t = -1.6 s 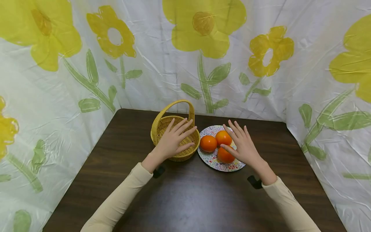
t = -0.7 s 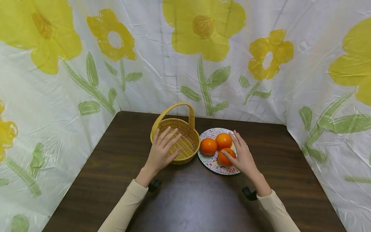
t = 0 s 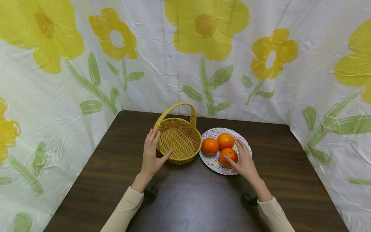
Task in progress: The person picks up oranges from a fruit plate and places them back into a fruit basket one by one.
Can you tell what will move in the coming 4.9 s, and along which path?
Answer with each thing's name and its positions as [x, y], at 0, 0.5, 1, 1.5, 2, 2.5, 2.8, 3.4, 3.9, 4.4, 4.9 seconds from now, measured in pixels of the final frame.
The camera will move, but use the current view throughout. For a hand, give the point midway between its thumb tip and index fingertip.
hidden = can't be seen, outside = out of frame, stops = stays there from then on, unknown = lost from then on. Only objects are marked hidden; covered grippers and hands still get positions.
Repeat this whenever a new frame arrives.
orange: [228, 157] [228, 157] [228, 157] [228, 157] [226, 151] [219, 145] [216, 142] [209, 138] [205, 136] [200, 136] [196, 135]
right hand: [227, 149] [227, 152] [225, 155] [225, 155] [222, 149] [215, 144] [211, 141] [204, 137] [201, 134] [195, 134] [190, 134]

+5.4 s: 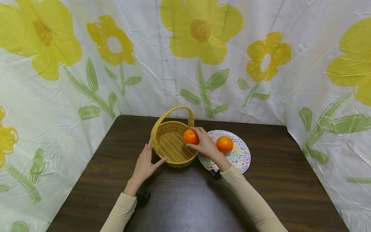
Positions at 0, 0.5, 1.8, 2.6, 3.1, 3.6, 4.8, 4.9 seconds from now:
orange: [191, 137] [189, 137] [184, 138] stops
right hand: [186, 136] [183, 137] [179, 137] [178, 137] [181, 136] [184, 136] [196, 134] [197, 134]

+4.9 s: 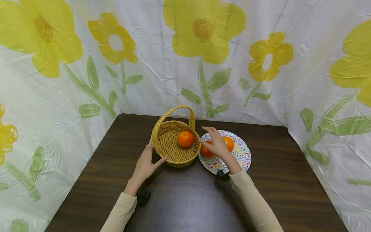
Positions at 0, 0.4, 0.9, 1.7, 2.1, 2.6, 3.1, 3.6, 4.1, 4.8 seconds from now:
orange: [209, 149] [209, 149] [209, 149] [209, 149] [208, 149] [209, 146] [209, 142] [209, 140] [208, 138] [202, 138]
right hand: [198, 134] [203, 134] [204, 142] [202, 149] [202, 149] [203, 147] [205, 143] [203, 139] [202, 138] [197, 137]

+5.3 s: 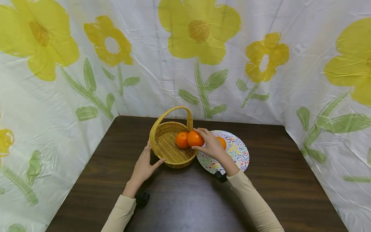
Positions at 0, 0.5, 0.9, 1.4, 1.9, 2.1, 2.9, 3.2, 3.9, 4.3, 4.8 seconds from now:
orange: [196, 139] [191, 141] [188, 143] [184, 144] [180, 146] [179, 147] [175, 148] [173, 148] [169, 147] [168, 147] [167, 146]
right hand: [190, 138] [186, 141] [183, 142] [179, 144] [174, 146] [173, 147] [169, 148] [167, 148] [163, 146] stops

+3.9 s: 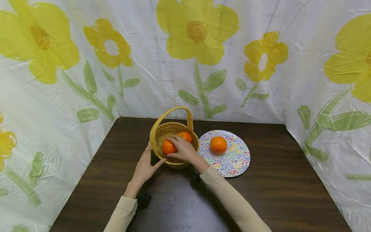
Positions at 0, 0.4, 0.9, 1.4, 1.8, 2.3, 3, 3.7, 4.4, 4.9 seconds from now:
right hand: [164, 147] [163, 147] [162, 145] [161, 145] [160, 146] [161, 147] [165, 147] [173, 144] [180, 142] [187, 141]

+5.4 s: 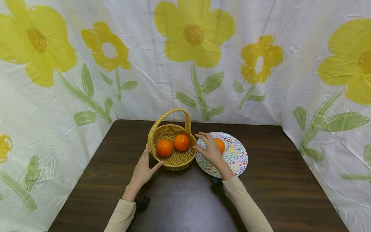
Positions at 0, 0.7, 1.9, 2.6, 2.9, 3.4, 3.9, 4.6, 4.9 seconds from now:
orange: [217, 146] [217, 146] [217, 146] [216, 147] [216, 147] [211, 143] [206, 139] [198, 140] [195, 141]
right hand: [192, 141] [201, 141] [210, 143] [212, 144] [211, 144] [207, 141] [201, 138] [194, 139] [189, 140]

